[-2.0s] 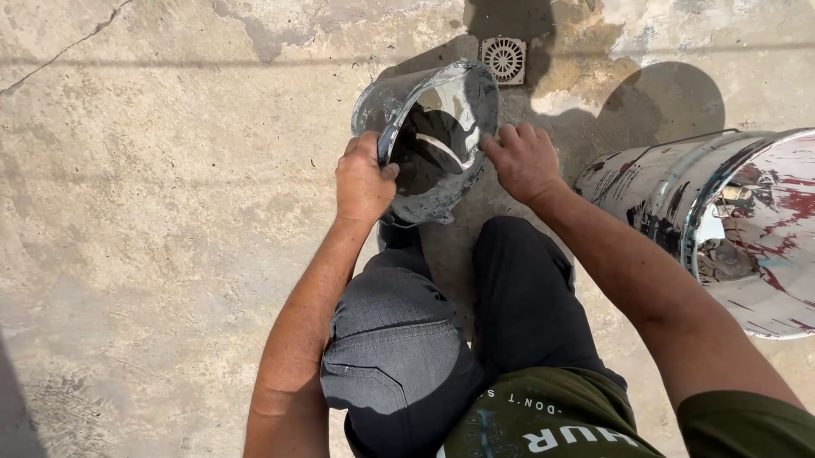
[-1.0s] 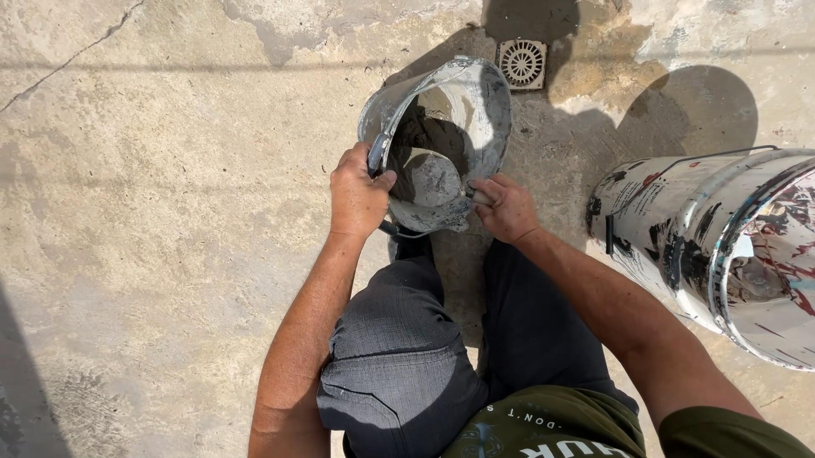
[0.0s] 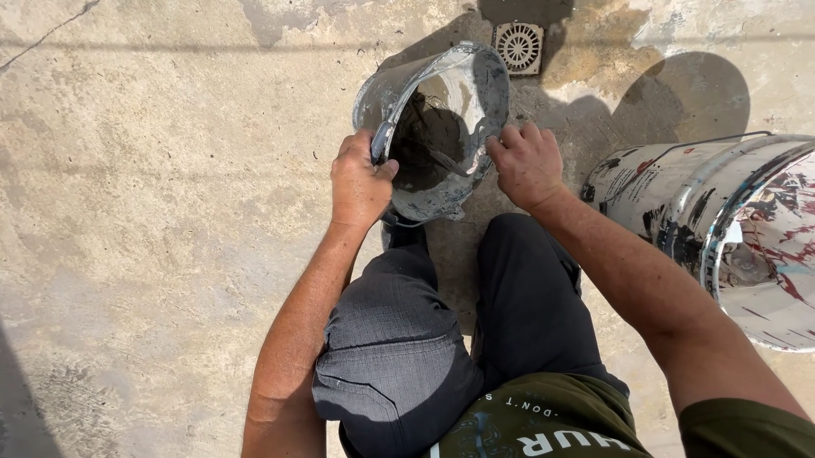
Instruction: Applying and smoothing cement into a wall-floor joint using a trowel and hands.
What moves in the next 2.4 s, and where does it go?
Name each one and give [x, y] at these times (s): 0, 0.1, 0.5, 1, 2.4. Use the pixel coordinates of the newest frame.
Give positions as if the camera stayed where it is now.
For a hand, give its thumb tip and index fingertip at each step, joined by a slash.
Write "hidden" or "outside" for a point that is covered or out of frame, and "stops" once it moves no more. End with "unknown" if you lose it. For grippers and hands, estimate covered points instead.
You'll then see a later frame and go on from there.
round-bladed metal trowel: [456, 163] [455, 163] [444, 170] [439, 177] [577, 93]
left hand: [391, 163]/[379, 144] [390, 164]/[380, 145] [388, 161]/[378, 146] [375, 158]/[367, 150] [353, 150]/[348, 146]
right hand: [496, 155]/[496, 147] [495, 159]/[493, 151] [479, 183]/[472, 167] [464, 195]/[464, 176] [557, 152]/[572, 144]

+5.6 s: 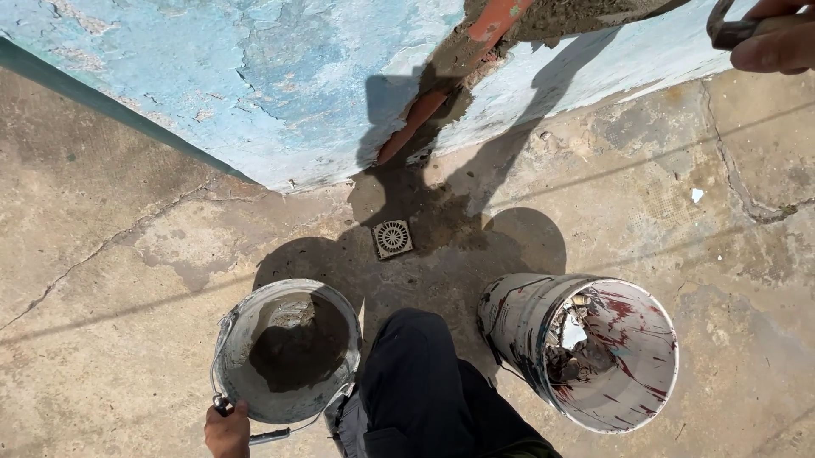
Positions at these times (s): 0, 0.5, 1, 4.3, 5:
round-bladed metal trowel: hidden hidden [684, 98] [623, 82] [535, 96]

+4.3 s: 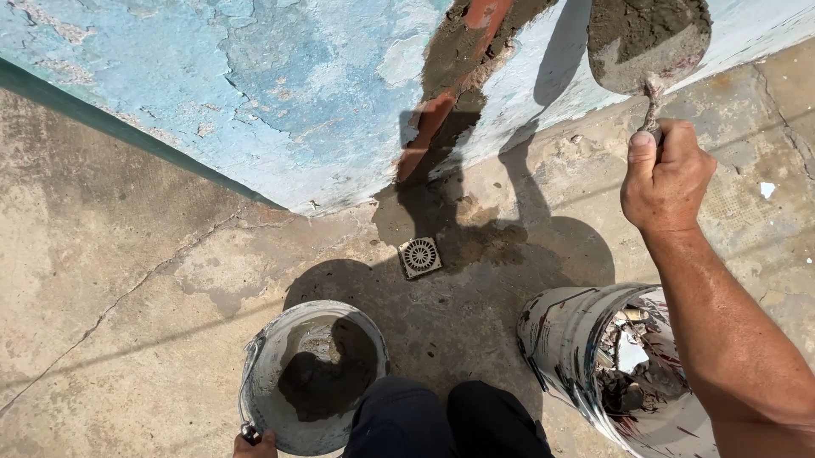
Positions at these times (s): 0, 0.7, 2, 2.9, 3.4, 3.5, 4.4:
round-bladed metal trowel: [651, 53] [553, 86] [544, 83] [532, 108] [520, 93] [518, 91] [532, 107]
right hand: [642, 132]/[651, 138] [571, 148]/[583, 149] [564, 138]/[575, 136] [545, 173]/[551, 176] [529, 159]/[537, 163] [529, 158]/[536, 162] [536, 175]/[542, 173]

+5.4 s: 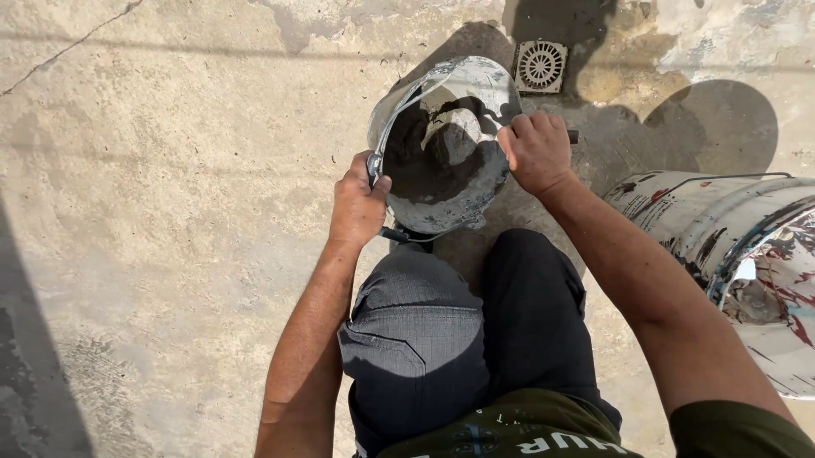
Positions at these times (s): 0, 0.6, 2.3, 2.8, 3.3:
small gray cement bucket: [443, 146] [443, 144] [369, 166] stops
round-bladed metal trowel: [469, 134] [441, 155] outside outside outside
left hand: [386, 178]/[379, 158] [382, 180]/[374, 160] [312, 186]/[302, 191] stops
right hand: [510, 129]/[516, 143] [470, 145]/[477, 152] outside unknown

